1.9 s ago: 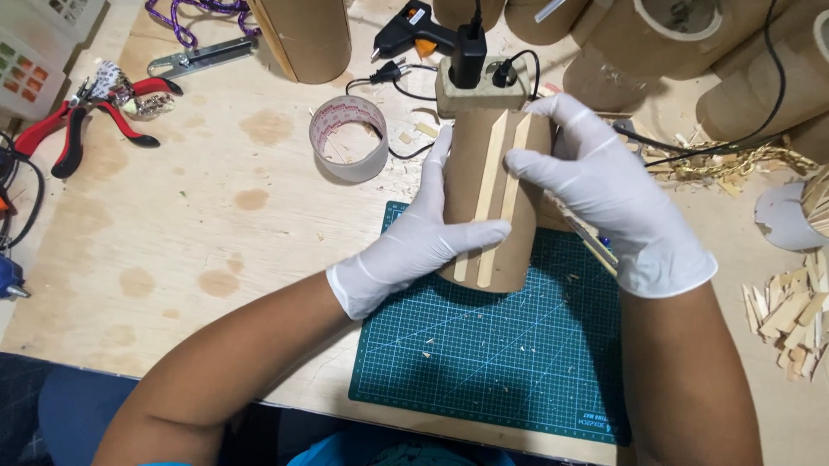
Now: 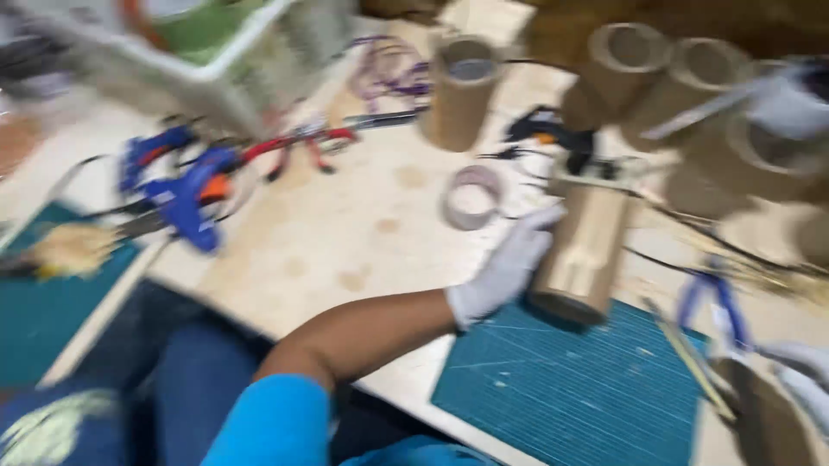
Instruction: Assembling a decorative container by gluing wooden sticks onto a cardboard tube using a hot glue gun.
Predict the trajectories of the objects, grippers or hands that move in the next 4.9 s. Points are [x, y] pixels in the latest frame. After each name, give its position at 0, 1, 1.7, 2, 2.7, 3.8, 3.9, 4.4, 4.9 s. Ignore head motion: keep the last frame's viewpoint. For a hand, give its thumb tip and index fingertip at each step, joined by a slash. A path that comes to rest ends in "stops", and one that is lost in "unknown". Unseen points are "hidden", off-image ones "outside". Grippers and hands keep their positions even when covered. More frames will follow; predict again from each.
short angled wooden stick: hidden hidden [652, 367] [625, 345] [615, 351] [612, 339] [611, 342] [607, 353] [620, 373]
black glue gun with long glue stick: hidden outside outside outside outside [732, 341] [741, 343] [694, 336] [681, 365]
left hand: [547, 235]/[558, 211] [544, 220]/[562, 205] [635, 384]/[656, 374] [617, 364]/[632, 372] [608, 366]/[622, 373] [608, 354]/[625, 357] [607, 358]/[623, 365] [600, 368]/[605, 385] [609, 384]/[626, 390]

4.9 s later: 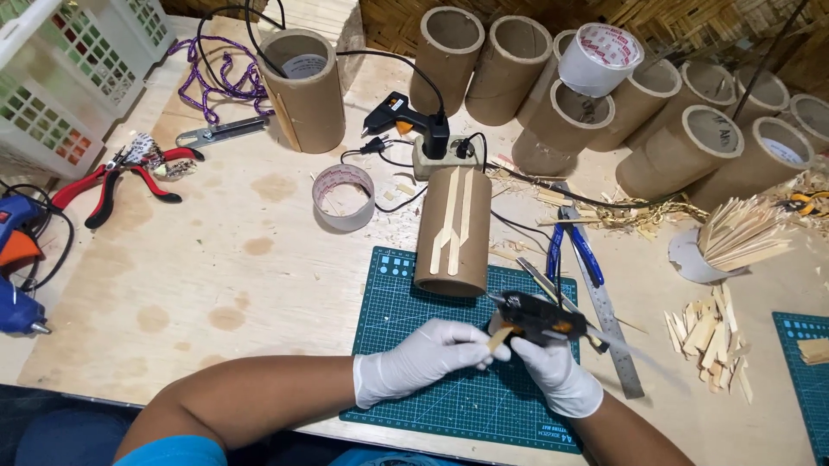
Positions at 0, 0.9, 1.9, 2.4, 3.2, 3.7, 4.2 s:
short angled wooden stick: [497, 339] [499, 345] [480, 311] [483, 311] [466, 295] [478, 302] [478, 296]
black glue gun with long glue stick: [541, 317] [531, 316] [542, 327] [543, 323] [519, 312] [539, 321] [540, 318]
left hand: [489, 353]/[506, 353] [489, 362]/[499, 360] [477, 335]/[470, 326] [476, 331]/[472, 320] [466, 330]/[463, 316] [476, 334]/[470, 318] [477, 332]/[470, 317]
right hand: [512, 339]/[511, 306] [503, 350]/[491, 329] [525, 350]/[512, 335] [524, 344]/[517, 338] [462, 325]/[446, 298] [521, 343]/[515, 333] [522, 344]/[531, 345]

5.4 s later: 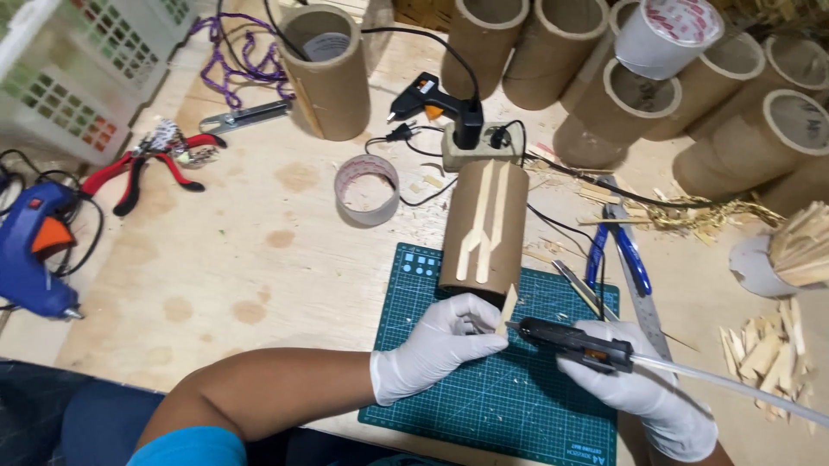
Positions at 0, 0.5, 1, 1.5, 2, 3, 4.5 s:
short angled wooden stick: [506, 308] [504, 309] [504, 308] [504, 309] [500, 319] [517, 365] [522, 384]
black glue gun with long glue stick: [576, 344] [573, 344] [572, 344] [571, 344] [608, 312] [532, 291] [532, 302]
left hand: [505, 343]/[498, 328] [503, 342]/[497, 330] [503, 342]/[497, 330] [502, 342]/[497, 330] [502, 342]/[497, 338] [513, 374]/[514, 369] [516, 389]/[519, 382]
right hand: [555, 360]/[578, 366] [551, 359]/[574, 366] [551, 358]/[571, 366] [552, 358]/[572, 366] [582, 336]/[567, 304] [633, 384]/[662, 360] [623, 365]/[629, 360]

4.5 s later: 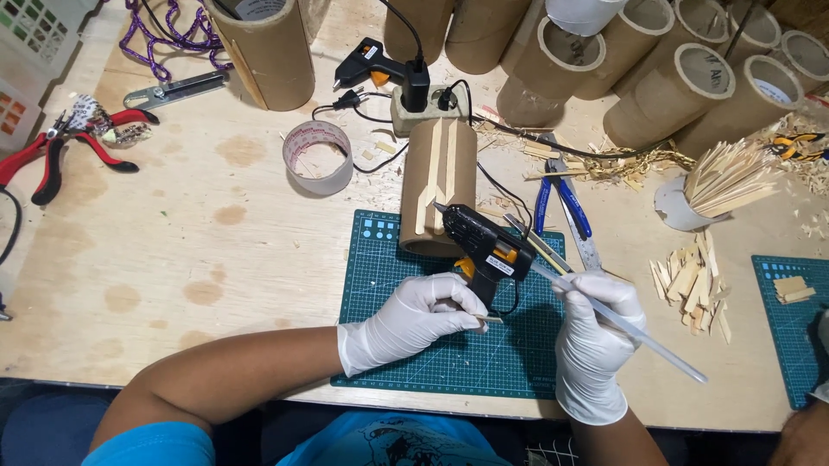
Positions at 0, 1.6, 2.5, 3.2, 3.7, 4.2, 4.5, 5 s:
short angled wooden stick: [486, 318] [461, 243] [463, 246] [464, 249] [464, 251] [483, 286] [481, 293] [478, 266]
black glue gun with long glue stick: [488, 243] [539, 281] [535, 280] [539, 278] [536, 256] [648, 25] outside outside
left hand: [480, 324]/[482, 317] [460, 274]/[455, 258] [463, 279]/[457, 264] [464, 281]/[458, 266] [465, 278]/[457, 266] [476, 310]/[471, 301] [474, 315]/[468, 305] [472, 293]/[469, 282]
right hand: [571, 287]/[576, 283] [524, 305]/[521, 298] [553, 277]/[531, 272] [553, 275]/[526, 275] [515, 276]/[517, 278] [636, 58]/[637, 61] outside [530, 156]/[521, 139]

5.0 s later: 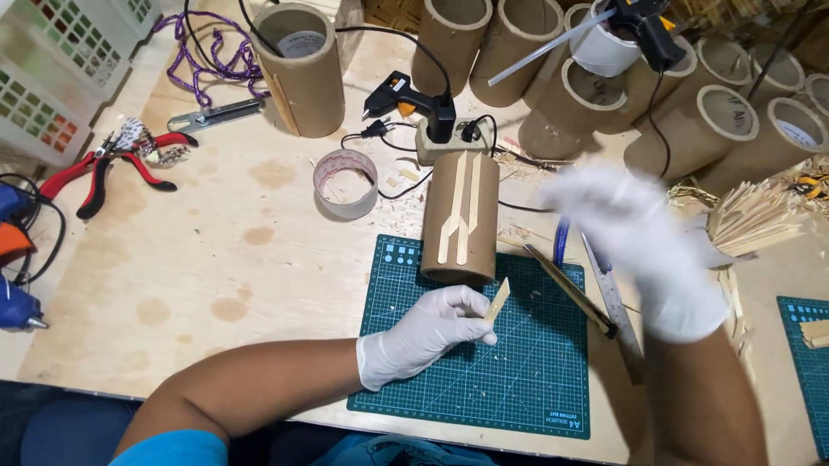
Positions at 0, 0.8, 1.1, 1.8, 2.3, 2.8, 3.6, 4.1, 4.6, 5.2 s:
cardboard tube with forked stick pattern: [461, 216] [461, 216] [461, 216] [461, 216] [458, 217] [460, 227] [460, 244] stops
short angled wooden stick: [497, 300] [490, 253] [484, 244] [481, 247] [478, 246] [474, 267] [477, 291] [477, 295] [476, 296] [467, 296]
left hand: [491, 327]/[488, 316] [481, 315]/[511, 336] [486, 329]/[512, 346] [491, 364]/[509, 369] [434, 207]/[415, 180] [446, 206]/[444, 189] [464, 263]/[441, 192] [465, 264]/[444, 191] [465, 267]/[444, 189] [463, 258]/[440, 185]
right hand: [554, 199]/[546, 182] [499, 237]/[501, 227] [486, 228]/[487, 222] [486, 227]/[483, 223] [473, 229]/[473, 220] [480, 248]/[478, 241] [486, 276]/[484, 266] [489, 278]/[484, 269] [487, 279]/[483, 271] [478, 276]/[472, 263]

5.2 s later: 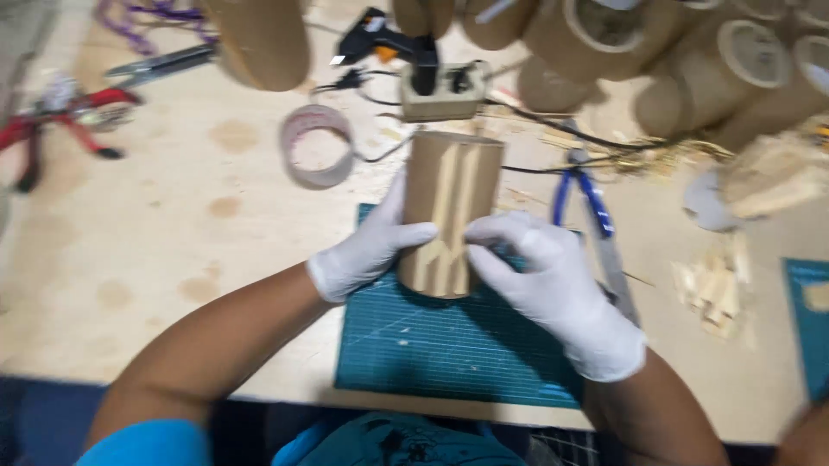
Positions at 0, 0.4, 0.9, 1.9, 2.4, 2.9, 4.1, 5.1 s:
left hand: [455, 229]/[429, 144] [437, 235]/[430, 156] [454, 294]/[430, 163] [447, 287]/[430, 164] [445, 284]/[431, 165] [446, 284]/[433, 164] [447, 287]/[422, 183] [443, 286]/[425, 184]
right hand: [472, 249]/[465, 235] [465, 281]/[504, 200] [448, 283]/[507, 196] [453, 283]/[502, 201] [453, 283]/[501, 197] [454, 285]/[499, 198] [452, 295]/[469, 267] [449, 305]/[472, 261]

